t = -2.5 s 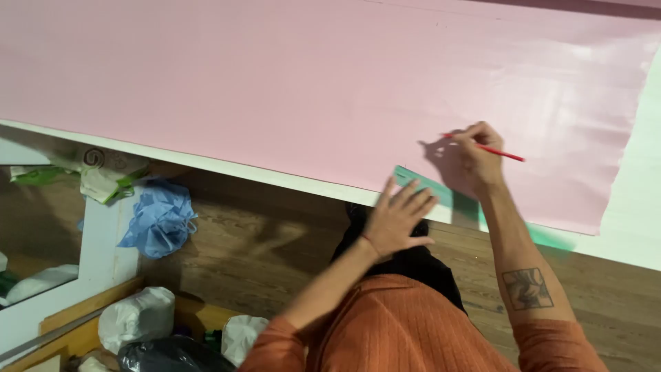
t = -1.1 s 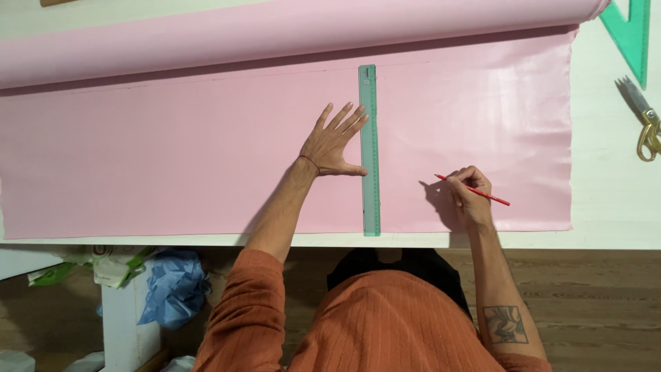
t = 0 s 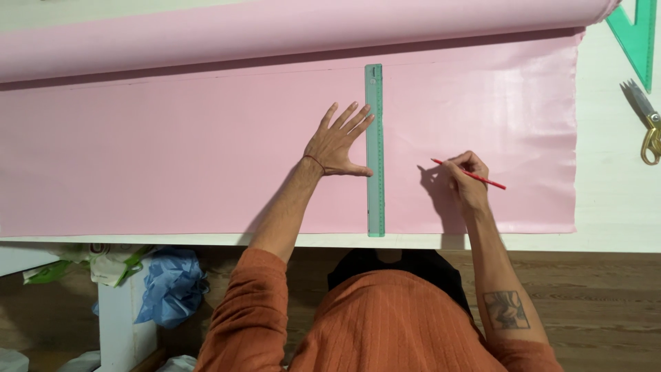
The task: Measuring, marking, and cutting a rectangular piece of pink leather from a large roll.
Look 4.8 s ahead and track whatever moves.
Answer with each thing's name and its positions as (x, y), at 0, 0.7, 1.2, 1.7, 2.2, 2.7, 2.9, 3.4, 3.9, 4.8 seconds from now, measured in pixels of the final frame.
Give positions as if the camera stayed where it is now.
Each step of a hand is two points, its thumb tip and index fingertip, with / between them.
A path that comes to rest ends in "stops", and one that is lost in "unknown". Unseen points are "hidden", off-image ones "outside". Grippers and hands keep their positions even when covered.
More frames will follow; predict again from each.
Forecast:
green plastic ruler: (375, 150) (375, 149) (375, 150) (375, 150) (374, 150) (314, 150) (296, 145) (302, 100) (305, 88) (305, 87)
red pencil: (469, 174) (450, 127) (405, 79) (403, 84) (416, 272) (448, 271) (420, 242) (395, 125) (396, 120) (395, 116)
left hand: (373, 181)/(372, 117) (373, 180)/(372, 118) (373, 178)/(371, 116) (372, 180)/(372, 118) (372, 177)/(370, 115) (310, 162)/(281, 131) (288, 181)/(262, 157) (289, 140)/(268, 111) (290, 135)/(267, 101) (282, 137)/(266, 97)
right hand: (445, 162)/(453, 165) (427, 116)/(435, 119) (394, 69)/(397, 71) (394, 74)/(396, 78) (402, 263)/(403, 264) (439, 243)/(432, 234) (414, 232)/(402, 217) (375, 122)/(380, 95) (376, 117)/(384, 89) (374, 111)/(376, 95)

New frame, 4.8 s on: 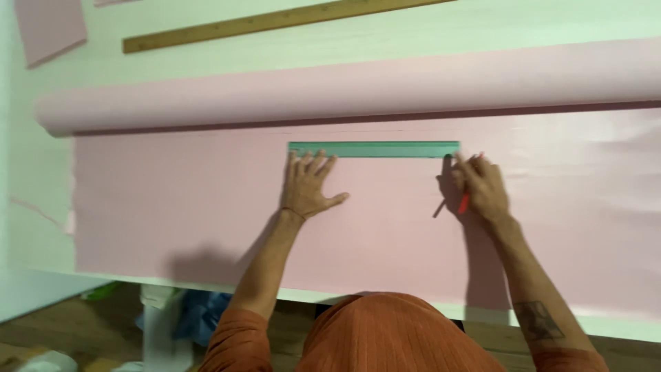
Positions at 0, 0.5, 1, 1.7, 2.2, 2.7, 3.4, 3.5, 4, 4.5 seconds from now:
green plastic ruler: (374, 149) (367, 151) (364, 151) (359, 152) (345, 153) (346, 150) (344, 149) (344, 150) (351, 149) (349, 147)
red pencil: (471, 186) (311, 143) (310, 144) (310, 144) (361, 169) (364, 170) (346, 143) (343, 125) (355, 57) (335, 37)
large roll of pink leather: (387, 88) (387, 88) (387, 88) (387, 88) (387, 88) (387, 88) (387, 88) (365, 95) (360, 52) (342, 27)
left hand: (348, 198)/(333, 156) (332, 205)/(323, 168) (333, 201)/(320, 181) (328, 202)/(318, 176) (325, 200)/(314, 161) (324, 197)/(308, 159) (326, 196)/(312, 161) (325, 196)/(311, 160) (328, 195)/(319, 162) (328, 195)/(321, 158)
right hand: (447, 178)/(450, 162) (292, 144)/(297, 141) (294, 144)/(303, 143) (294, 142)/(302, 141) (353, 154)/(350, 141) (346, 160)/(354, 140) (328, 139)/(330, 112) (332, 127)/(323, 95) (337, 61)/(341, 42) (323, 45)/(313, 20)

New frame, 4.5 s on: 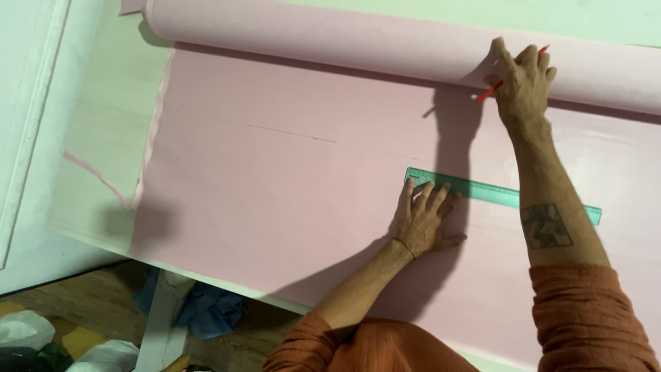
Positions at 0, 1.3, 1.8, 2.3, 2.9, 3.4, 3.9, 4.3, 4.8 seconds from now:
green plastic ruler: (503, 196) (501, 197) (502, 198) (501, 198) (500, 198) (499, 198) (470, 252) (473, 316) (483, 335)
red pencil: (513, 74) (490, 149) (469, 155) (445, 169) (444, 168) (443, 167) (576, 289) (585, 370) outside
left hand: (464, 242)/(456, 197) (458, 241)/(454, 196) (457, 244)/(451, 200) (457, 242)/(448, 205) (459, 241)/(448, 206) (457, 239)/(447, 205) (440, 297)/(434, 250) (437, 366)/(430, 313) outside/(442, 333)
right hand: (490, 78)/(497, 51) (498, 127)/(474, 135) (446, 148)/(447, 148) (418, 169)/(429, 170) (418, 167)/(430, 167) (419, 166)/(428, 167) (581, 266)/(574, 259) (564, 358)/(581, 352) outside/(583, 363)

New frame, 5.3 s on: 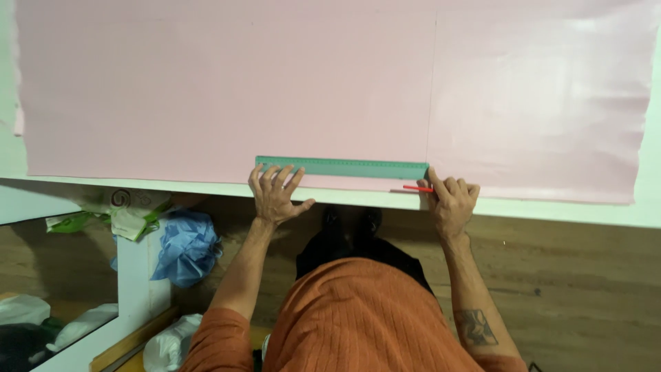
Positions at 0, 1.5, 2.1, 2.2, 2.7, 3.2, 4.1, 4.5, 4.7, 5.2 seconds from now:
green plastic ruler: (342, 167) (336, 168) (325, 169) stops
red pencil: (432, 190) (389, 154) (274, 153) (273, 155) (275, 151) (290, 128) (293, 126) (293, 126) (289, 130) (266, 152)
left hand: (316, 201)/(301, 172) (299, 212)/(291, 173) (279, 217)/(283, 187) (279, 214)/(284, 187) (277, 215)/(280, 186) (283, 211)/(281, 177) (284, 208)/(278, 176) (284, 208)/(278, 176) (283, 207)/(280, 176) (277, 203)/(278, 185)
right hand: (419, 183)/(431, 170) (383, 142)/(368, 149) (256, 155)/(266, 154) (253, 154)/(263, 154) (257, 153)/(265, 152) (270, 123)/(277, 127) (274, 117)/(284, 124) (275, 118)/(286, 125) (270, 128)/(276, 130) (247, 155)/(255, 154)

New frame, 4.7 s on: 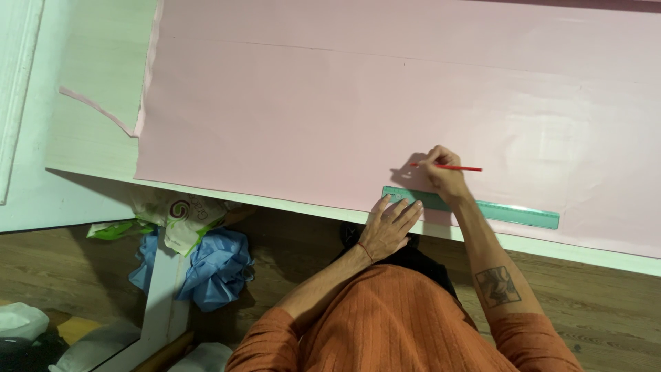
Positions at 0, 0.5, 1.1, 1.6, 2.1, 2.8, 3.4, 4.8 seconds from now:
green plastic ruler: (471, 208) (472, 207) (472, 207) (471, 206) (469, 209) (390, 133) stops
red pencil: (447, 166) (418, 185) (419, 183) (417, 183) (439, 170) (499, 203) (499, 200) (444, 99)
left hand: (409, 240)/(420, 210) (404, 235)/(413, 218) (406, 235)/(413, 218) (407, 236)/(412, 218) (409, 241)/(416, 211) (388, 144)/(388, 91) (386, 158)/(395, 98) (384, 158)/(395, 98)
right hand: (422, 162)/(432, 165) (394, 185)/(404, 185) (395, 184)/(405, 184) (395, 183)/(406, 184) (411, 167)/(418, 170) (479, 186)/(487, 193) (477, 187)/(485, 191) (436, 89)/(435, 89)

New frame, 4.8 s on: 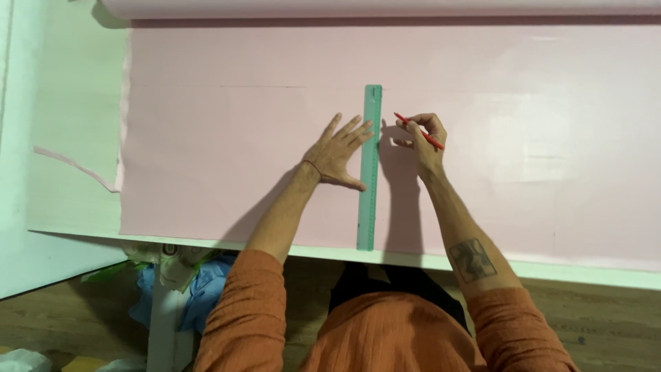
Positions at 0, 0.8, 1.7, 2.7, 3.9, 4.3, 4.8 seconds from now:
green plastic ruler: (370, 167) (368, 167) (328, 162) (303, 109) (308, 97) (304, 97) (300, 97)
red pencil: (419, 131) (402, 120) (428, 272) (367, 134) (369, 125) (395, 111) (243, 77)
left hand: (366, 194)/(371, 132) (364, 194)/(369, 133) (320, 184)/(300, 148) (276, 152)/(264, 115) (278, 143)/(268, 106) (273, 141)/(261, 103) (269, 141)/(260, 125)
right hand: (411, 123)/(410, 122) (396, 112)/(396, 112) (419, 264)/(415, 251) (375, 138)/(372, 117) (379, 131)/(377, 108) (380, 116)/(377, 112) (227, 81)/(233, 78)

